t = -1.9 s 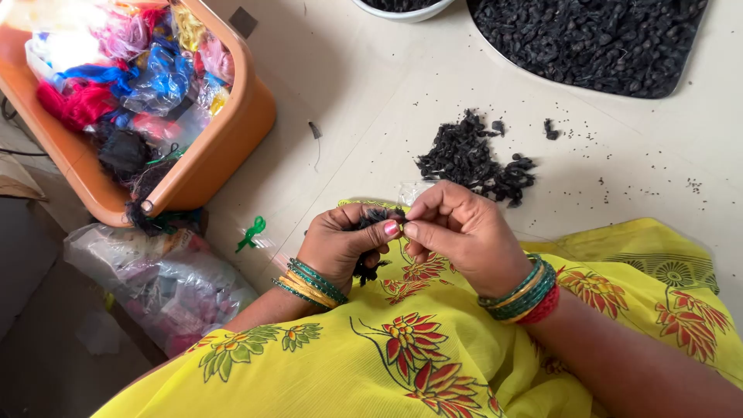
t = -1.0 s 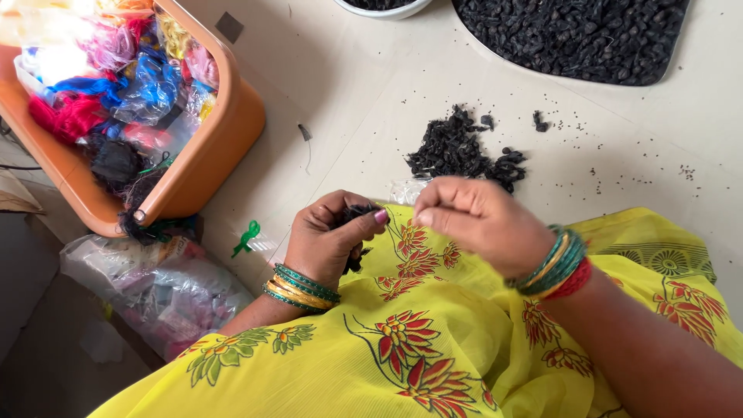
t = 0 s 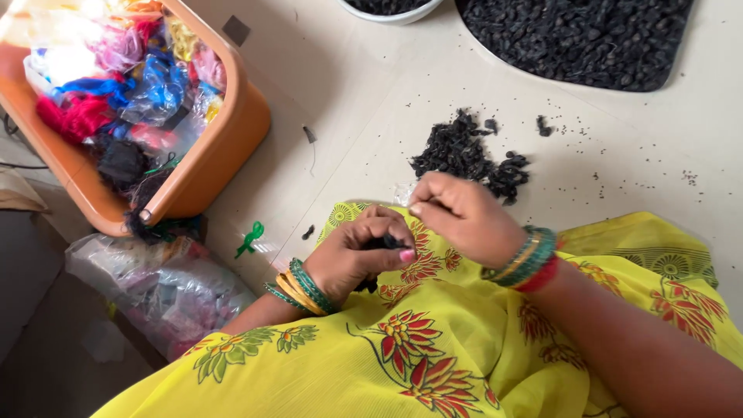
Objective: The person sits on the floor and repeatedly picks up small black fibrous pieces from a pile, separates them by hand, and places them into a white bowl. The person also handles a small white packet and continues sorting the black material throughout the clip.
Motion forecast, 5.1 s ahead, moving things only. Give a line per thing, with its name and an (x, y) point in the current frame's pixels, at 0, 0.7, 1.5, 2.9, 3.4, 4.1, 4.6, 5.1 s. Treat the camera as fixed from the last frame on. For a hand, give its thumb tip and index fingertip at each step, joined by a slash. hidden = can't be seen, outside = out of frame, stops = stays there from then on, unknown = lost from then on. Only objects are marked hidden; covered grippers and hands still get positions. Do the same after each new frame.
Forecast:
bunch of black fibre tufts tied with thread: (376, 255) (364, 248) (353, 236) (353, 239) (343, 236) (352, 242) stops
left hand: (409, 260)/(408, 252) (384, 229)/(374, 222) (356, 209)/(359, 202) (355, 208)/(353, 199) (356, 205)/(359, 198) (375, 217)/(371, 217) (375, 217)/(372, 216) (374, 213)/(376, 211)
right hand: (416, 211)/(415, 214) (485, 259)/(483, 263) (486, 191)/(484, 155) (418, 237)/(372, 210) (552, 160)/(546, 145) (491, 148)/(484, 141) (495, 133)/(491, 131) (425, 196)/(414, 182)

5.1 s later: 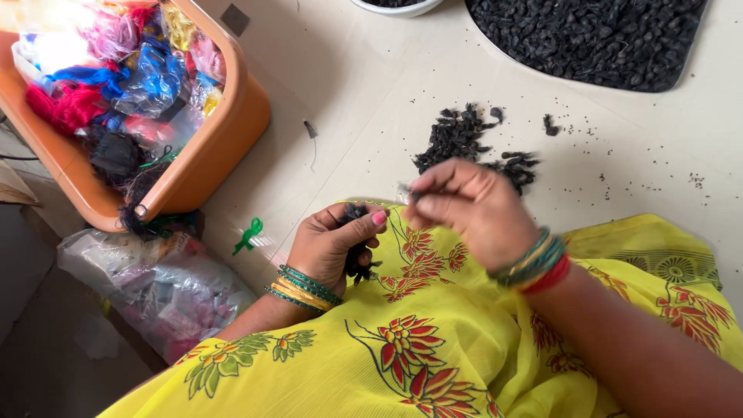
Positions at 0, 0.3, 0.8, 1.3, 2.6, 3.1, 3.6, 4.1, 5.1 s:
bunch of black fibre tufts tied with thread: (358, 243) (367, 245) (359, 242) (367, 252) (363, 251) (351, 246) (349, 245) (361, 250) (342, 242)
small black fibre tuft: (412, 195) (394, 218) hidden hidden hidden hidden hidden hidden hidden
left hand: (377, 217)/(379, 214) (387, 225)/(390, 217) (386, 225)/(383, 224) (398, 240)/(394, 234) (380, 229)/(369, 219) (359, 215)/(351, 204) (348, 212)/(348, 204) (374, 225)/(367, 215) (355, 208)/(362, 203)
right hand: (430, 200)/(420, 187) (408, 233)/(405, 223) (433, 216)/(425, 220) (428, 187)/(423, 191) (471, 302)/(440, 307) (426, 255)/(374, 207) (522, 142)/(537, 55) (442, 222)/(437, 118) (604, 129)/(623, 115)

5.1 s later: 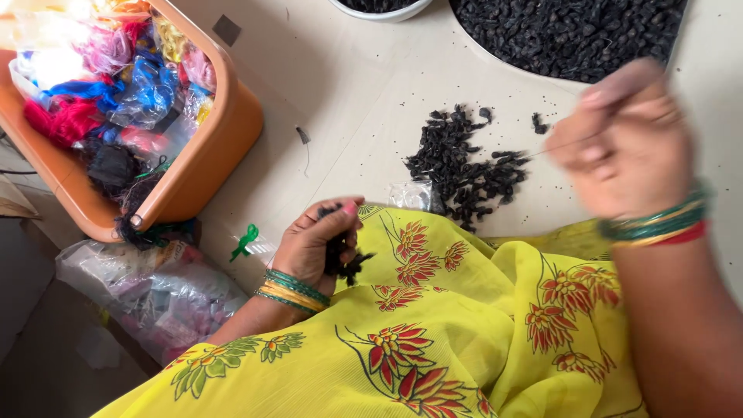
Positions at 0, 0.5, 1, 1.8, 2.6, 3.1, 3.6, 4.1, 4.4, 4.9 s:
bunch of black fibre tufts tied with thread: (338, 244) (354, 256) (352, 256) (362, 252) (365, 257) (362, 257) (368, 257) (363, 256) (357, 253) (345, 247)
small black fibre tuft: hidden hidden (480, 124) (389, 231) hidden hidden hidden hidden hidden hidden
left hand: (349, 209)/(357, 204) (381, 234)/(378, 234) (373, 225)/(373, 226) (377, 227)/(380, 227) (390, 241)/(391, 237) (384, 233)/(385, 232) (395, 253)/(394, 235) (381, 240)/(376, 231) (373, 234)/(373, 228) (350, 219)/(356, 211)
right hand: (591, 124)/(607, 109) (501, 151)/(495, 147) (489, 131)/(483, 124) (404, 239)/(401, 218) (410, 208)/(405, 213) (396, 272)/(397, 280) (477, 185)/(451, 142) (440, 231)/(412, 144) (416, 263)/(381, 191) (417, 241)/(375, 223)

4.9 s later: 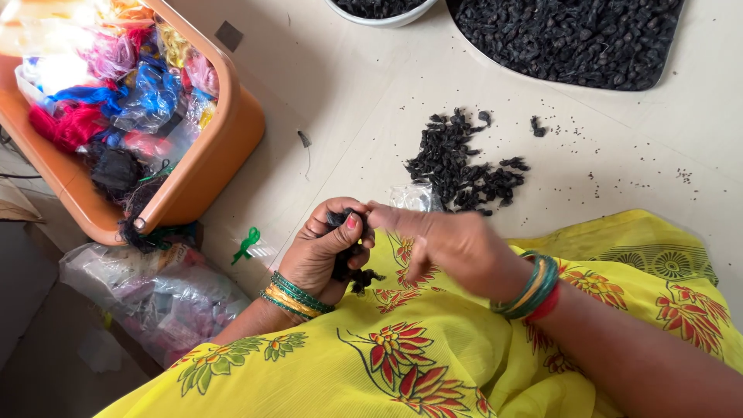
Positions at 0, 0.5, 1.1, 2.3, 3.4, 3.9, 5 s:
small black fibre tuft: hidden hidden hidden hidden (506, 133) (418, 181) hidden
left hand: (351, 220)/(357, 212) (345, 217)/(339, 209) (377, 240)/(375, 233) (374, 233)/(369, 232) (372, 230)/(370, 229) (372, 225)/(374, 224) (371, 223)/(368, 225)
right hand: (418, 243)/(375, 224) (508, 254)/(444, 264) (409, 264)/(378, 189) (535, 142)/(523, 135) (508, 132)/(497, 125) (433, 192)/(423, 178) (424, 231)/(416, 239)

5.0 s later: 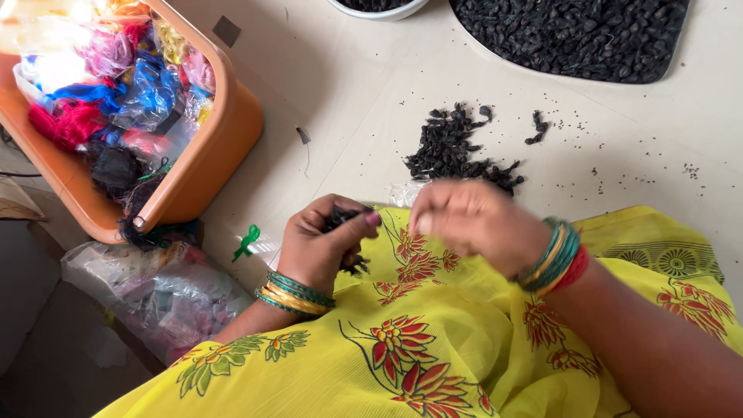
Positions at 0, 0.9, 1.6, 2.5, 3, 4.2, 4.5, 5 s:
bunch of black fibre tufts tied with thread: (347, 238) (368, 262) (354, 256) (355, 253) (348, 249) (355, 257) (340, 252) (337, 247)
left hand: (371, 218)/(368, 220) (392, 245)/(393, 240) (371, 240)/(367, 229) (373, 235)/(366, 227) (352, 220)/(356, 198) (374, 242)/(371, 234) (347, 222)/(350, 204) (339, 213)/(348, 206)
right hand: (425, 226)/(417, 234) (402, 229)/(401, 230) (477, 284)/(447, 298) (414, 250)/(386, 160) (409, 246)/(357, 233) (405, 270)/(378, 189) (409, 254)/(350, 239) (521, 179)/(495, 157)

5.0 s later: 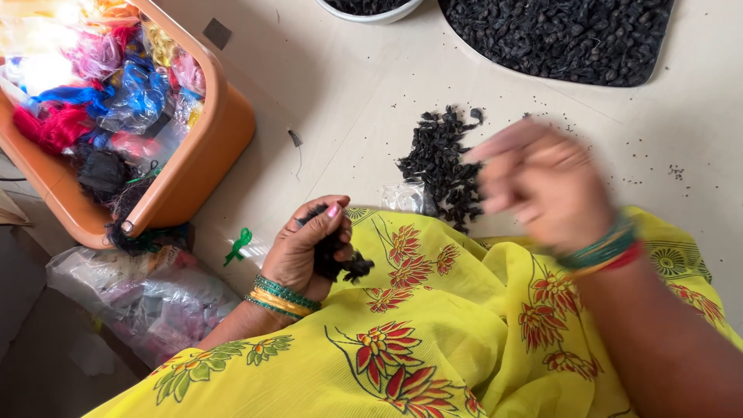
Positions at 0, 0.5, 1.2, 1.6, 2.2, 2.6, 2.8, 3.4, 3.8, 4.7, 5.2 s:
bunch of black fibre tufts tied with thread: (330, 245) (345, 260) (342, 258) (344, 257) (350, 260) (355, 266) (358, 266) (347, 245) (356, 246) (358, 258) (351, 255)
small black fibre tuft: (530, 122) (530, 122) (543, 104) (541, 111) (538, 131) stops
small black fibre tuft: (524, 140) (524, 140) (524, 140) (510, 147) (381, 243) (388, 250) (391, 250) hidden hidden hidden hidden
left hand: (332, 211)/(341, 204) (372, 240)/(371, 241) (362, 230)/(361, 227) (363, 228)/(363, 227) (375, 232)/(375, 233) (385, 252)/(384, 252) (387, 256)/(387, 252) (363, 215)/(364, 215) (385, 234)/(382, 233) (382, 245)/(380, 234) (369, 236)/(363, 230)
right hand: (513, 176)/(487, 154) (573, 98)/(560, 95) (548, 112)/(550, 105) (521, 147)/(521, 141) (415, 234)/(400, 235) (401, 248)/(391, 234) (401, 244)/(395, 217) (392, 265)/(390, 273) (422, 198)/(421, 205) (466, 163)/(441, 151) (409, 259)/(375, 179)

